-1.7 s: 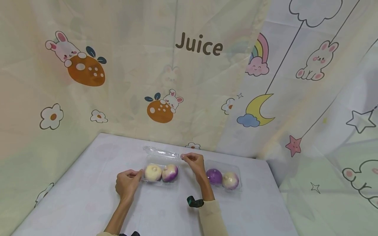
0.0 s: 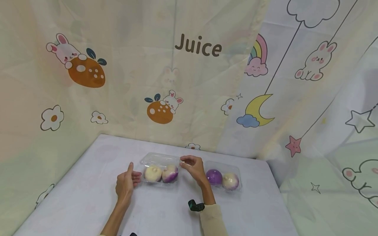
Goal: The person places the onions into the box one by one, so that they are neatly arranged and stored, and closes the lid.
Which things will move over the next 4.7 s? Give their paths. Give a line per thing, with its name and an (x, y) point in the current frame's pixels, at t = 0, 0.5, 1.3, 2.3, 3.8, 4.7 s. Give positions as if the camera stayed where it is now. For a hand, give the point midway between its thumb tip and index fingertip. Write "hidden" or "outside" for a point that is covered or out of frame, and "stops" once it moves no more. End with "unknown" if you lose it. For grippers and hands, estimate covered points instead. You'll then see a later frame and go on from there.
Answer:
left hand: (136, 170) (137, 171) (140, 174) (141, 177) (142, 180) (147, 176)
right hand: (181, 162) (181, 163) (181, 164) (184, 168) (179, 187) (181, 182)

